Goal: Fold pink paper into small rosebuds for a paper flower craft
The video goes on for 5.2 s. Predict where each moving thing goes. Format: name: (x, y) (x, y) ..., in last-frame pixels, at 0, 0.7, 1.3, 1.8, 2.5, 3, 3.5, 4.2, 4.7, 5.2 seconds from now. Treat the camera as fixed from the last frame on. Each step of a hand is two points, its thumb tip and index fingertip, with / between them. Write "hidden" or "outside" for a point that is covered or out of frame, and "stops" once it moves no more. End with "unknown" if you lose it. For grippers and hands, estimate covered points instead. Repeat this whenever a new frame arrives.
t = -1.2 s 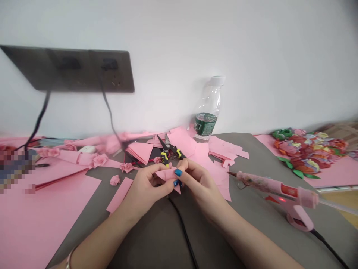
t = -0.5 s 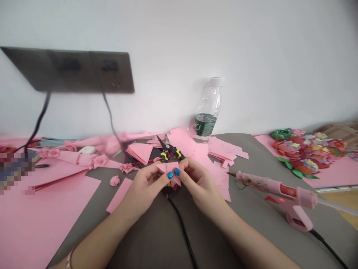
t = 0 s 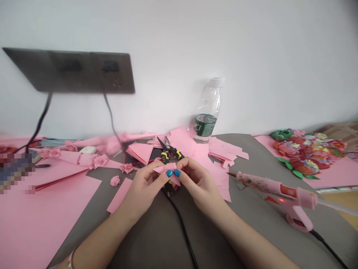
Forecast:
left hand: (171, 170)/(173, 177) (171, 174)/(176, 190) (172, 170)/(178, 185) (169, 166)/(176, 178) (169, 166)/(176, 177) (167, 166)/(174, 179) (170, 170)/(180, 175) (173, 169)/(176, 179) (172, 166)/(178, 172) (175, 173)/(176, 181)
right hand: (175, 168)/(177, 174) (176, 169)/(176, 171) (182, 172)/(175, 169) (181, 168)/(176, 163) (182, 167)/(177, 164) (181, 168)/(177, 164) (182, 170)/(179, 167) (177, 171)/(171, 173) (177, 172)/(169, 173) (176, 168)/(177, 172)

